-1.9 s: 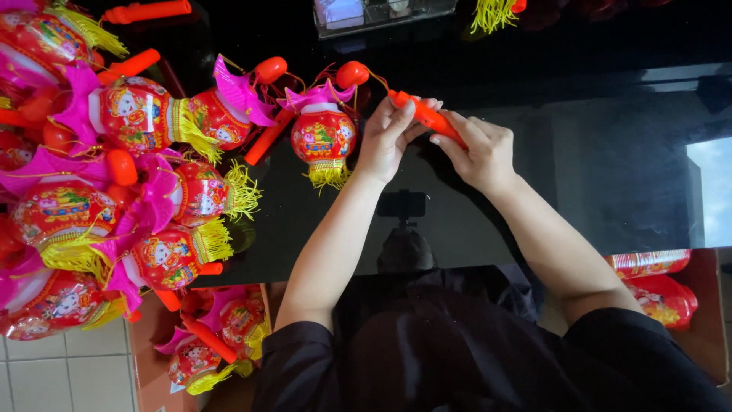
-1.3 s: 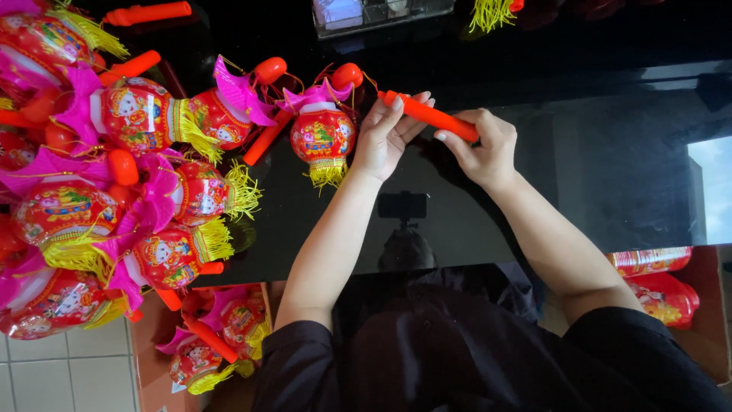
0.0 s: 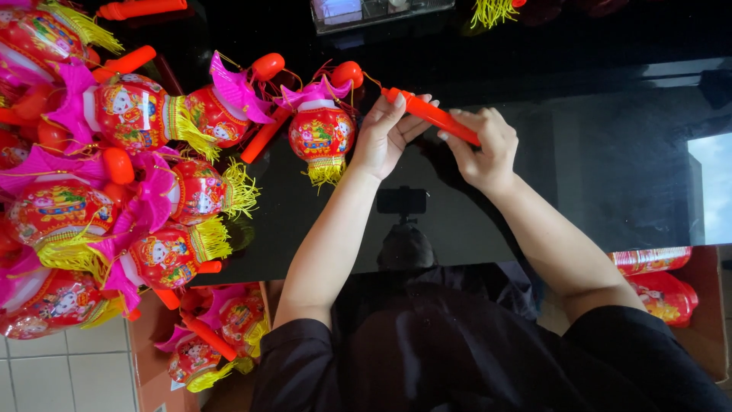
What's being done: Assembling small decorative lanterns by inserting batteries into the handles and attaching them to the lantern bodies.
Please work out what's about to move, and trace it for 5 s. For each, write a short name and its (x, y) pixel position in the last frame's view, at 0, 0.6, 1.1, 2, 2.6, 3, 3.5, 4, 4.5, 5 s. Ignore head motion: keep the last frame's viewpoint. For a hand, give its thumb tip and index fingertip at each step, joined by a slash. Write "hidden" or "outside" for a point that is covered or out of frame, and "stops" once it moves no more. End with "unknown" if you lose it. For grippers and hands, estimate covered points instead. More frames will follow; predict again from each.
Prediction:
red plastic lantern handle: (438, 118) (435, 122) (439, 123) (427, 162) (495, 104) (434, 189) (413, 112) (428, 49) (427, 55) (484, 66)
blue and white battery: hidden hidden hidden (390, 125) (403, 131) (399, 128) (399, 104) (400, 82) (401, 61) (398, 64)
blue and white battery: hidden hidden hidden hidden (423, 201) (414, 190) hidden hidden hidden (420, 72)
left hand: (402, 97)/(410, 94) (396, 98)/(409, 95) (390, 94)/(401, 88) (385, 92)/(406, 87) (405, 97)/(426, 99) (399, 93)/(420, 95) (385, 93)/(401, 69) (383, 95)/(382, 74) (381, 87)/(385, 78) (390, 90)/(392, 82)
right hand: (442, 130)/(452, 114) (436, 139)/(449, 123) (437, 137)/(448, 123) (417, 176)/(416, 152) (497, 78)/(487, 83) (424, 194)/(425, 183) (398, 119)/(411, 122) (423, 58)/(438, 51) (416, 75)/(424, 52) (478, 47)/(473, 44)

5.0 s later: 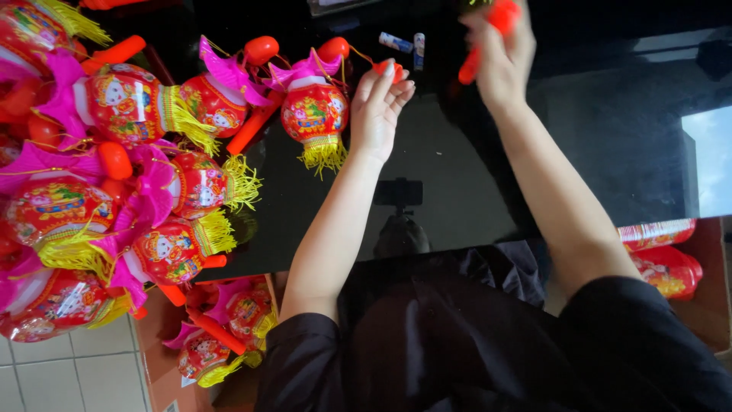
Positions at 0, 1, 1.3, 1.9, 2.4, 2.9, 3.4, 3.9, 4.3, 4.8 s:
red plastic lantern handle: (486, 41) (427, 104) (427, 105) (430, 108) (426, 101) (427, 98) (430, 100) (430, 98) (432, 105) (422, 108)
left hand: (390, 71)/(391, 64) (392, 84)/(401, 71) (397, 86)/(404, 70) (396, 85)/(395, 68) (394, 80)/(396, 60) (397, 82)/(398, 58) (406, 88)/(413, 61) (401, 81)/(407, 61) (401, 81)/(409, 60) (418, 96)/(424, 73)
right hand: (479, 22)/(474, 19) (437, 121)/(433, 127) (432, 119)/(439, 119) (427, 122)/(445, 103) (423, 117)/(442, 100) (422, 118)/(444, 99) (426, 114)/(441, 102) (426, 113)/(441, 100) (443, 95)/(420, 117) (438, 104)/(427, 116)

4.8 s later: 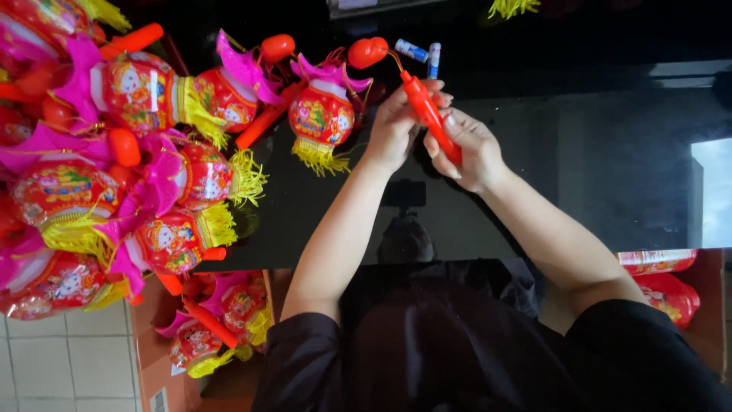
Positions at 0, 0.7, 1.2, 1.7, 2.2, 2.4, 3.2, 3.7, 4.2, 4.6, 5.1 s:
red lantern with pink roof and yellow tassel: (321, 116) (339, 104) (367, 111) (395, 126) (424, 125) (429, 140) (409, 134) (402, 118) (402, 128) (388, 142) (215, 275)
red plastic lantern handle: (431, 119) (433, 111) (460, 83) (455, 101) (509, 98) (484, 140) (473, 114) (456, 112) (458, 116) (447, 124) (266, 228)
left hand: (428, 107)/(436, 84) (351, 141)/(330, 80) (346, 128)/(361, 102) (385, 154)/(378, 95) (426, 179)/(399, 110) (417, 186)/(414, 119) (425, 166)/(404, 108) (427, 134)/(402, 99) (424, 142)/(403, 111) (401, 153)/(394, 121) (260, 293)/(192, 278)
right hand: (448, 116)/(435, 127) (437, 122)/(424, 102) (473, 82)/(452, 69) (464, 102)/(452, 90) (485, 138)/(490, 96) (480, 164)/(479, 123) (472, 129)/(477, 111) (465, 110)/(460, 101) (468, 113)/(462, 106) (450, 121)/(450, 116) (264, 248)/(245, 230)

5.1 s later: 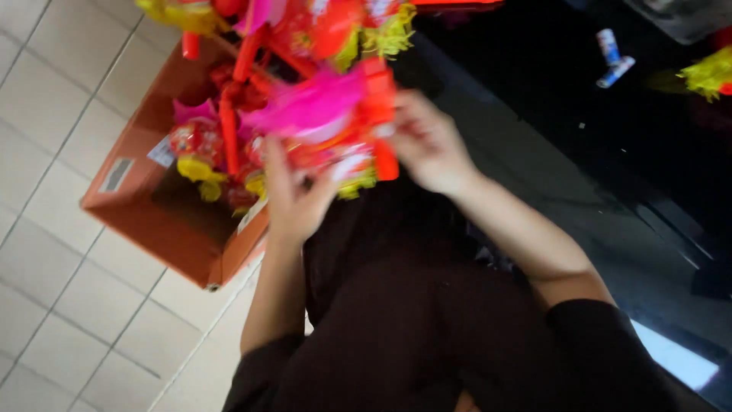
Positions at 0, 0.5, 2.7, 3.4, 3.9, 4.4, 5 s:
red lantern with pink roof and yellow tassel: (323, 128) (220, 196) (252, 234) stops
red plastic lantern handle: (381, 118) (231, 170) (266, 206) stops
red lantern with pink roof and yellow tassel: hidden hidden hidden (569, 136) (537, 93) (582, 118) (642, 118)
red plastic lantern handle: (418, 21) (418, 21) hidden hidden (604, 184) hidden hidden
left hand: (350, 170)/(300, 118) (226, 200)/(195, 208) (551, 200)/(588, 68) (536, 137)/(550, 104) (496, 81)/(508, 74) (555, 109)/(560, 84) (542, 79)/(559, 47)
right hand: (378, 132)/(375, 104) (239, 197)/(229, 157) unknown

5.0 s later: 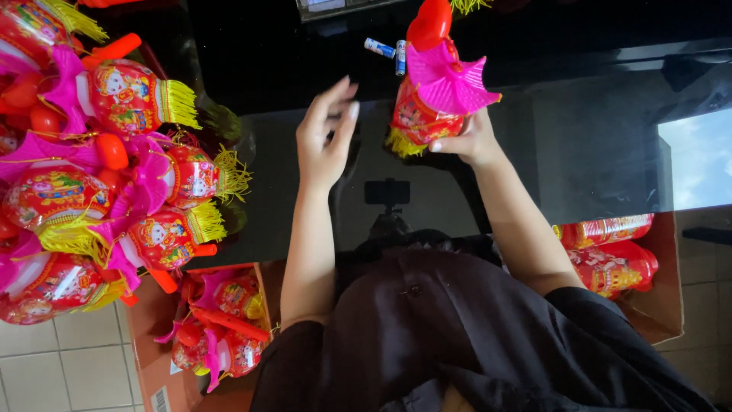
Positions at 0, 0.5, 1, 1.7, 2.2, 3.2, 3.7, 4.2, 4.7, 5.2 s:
red lantern with pink roof and yellow tassel: (432, 105) (434, 104) (415, 104) (388, 106) (373, 99) (415, 59) (429, 42) (434, 38) (440, 34) (453, 29)
red plastic lantern handle: hidden (455, 47) (451, 52) (460, 69) (459, 59) (461, 108) (460, 100) (458, 99) (470, 95) (476, 92)
left hand: (355, 110)/(348, 81) (379, 97)/(377, 77) (406, 140)/(386, 75) (371, 132)/(383, 89) (342, 111)/(373, 82) (390, 114)/(408, 98) (395, 108)/(350, 66) (411, 93)/(398, 52) (401, 129)/(401, 109) (420, 136)/(427, 115)
right hand: (421, 145)/(432, 86) (425, 148)/(430, 90) (398, 152)/(427, 70) (428, 100)/(434, 71) (429, 92)/(427, 38) (431, 82)/(446, 16) (437, 67)/outside (434, 68)/outside (448, 57)/outside (459, 49)/outside

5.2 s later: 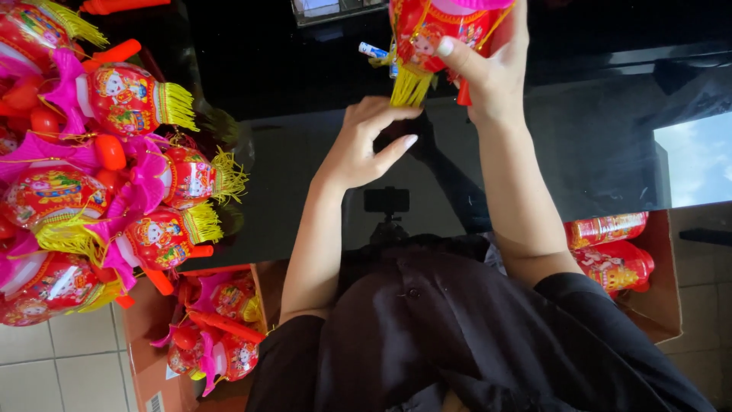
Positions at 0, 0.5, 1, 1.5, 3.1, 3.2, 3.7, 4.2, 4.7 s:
red lantern with pink roof and yellow tassel: (440, 29) (426, 41) (408, 71) (405, 120) (380, 114) (356, 103) (347, 105) (356, 118) (360, 120)
red plastic lantern handle: (464, 89) (447, 101) (463, 83) (484, 59) hidden (482, 58) (436, 97) stops
left hand: (412, 135)/(418, 114) (405, 81)/(402, 57) (400, 128)/(367, 38) (407, 157)/(402, 100) (365, 137)/(375, 98) (346, 124)/(348, 84) (342, 123)/(334, 91) (352, 136)/(356, 106) (354, 138)/(360, 109)
right hand: (447, 47)/outside (423, 58)/outside (412, 126)/(445, 21) (454, 110)/(446, 46) unknown

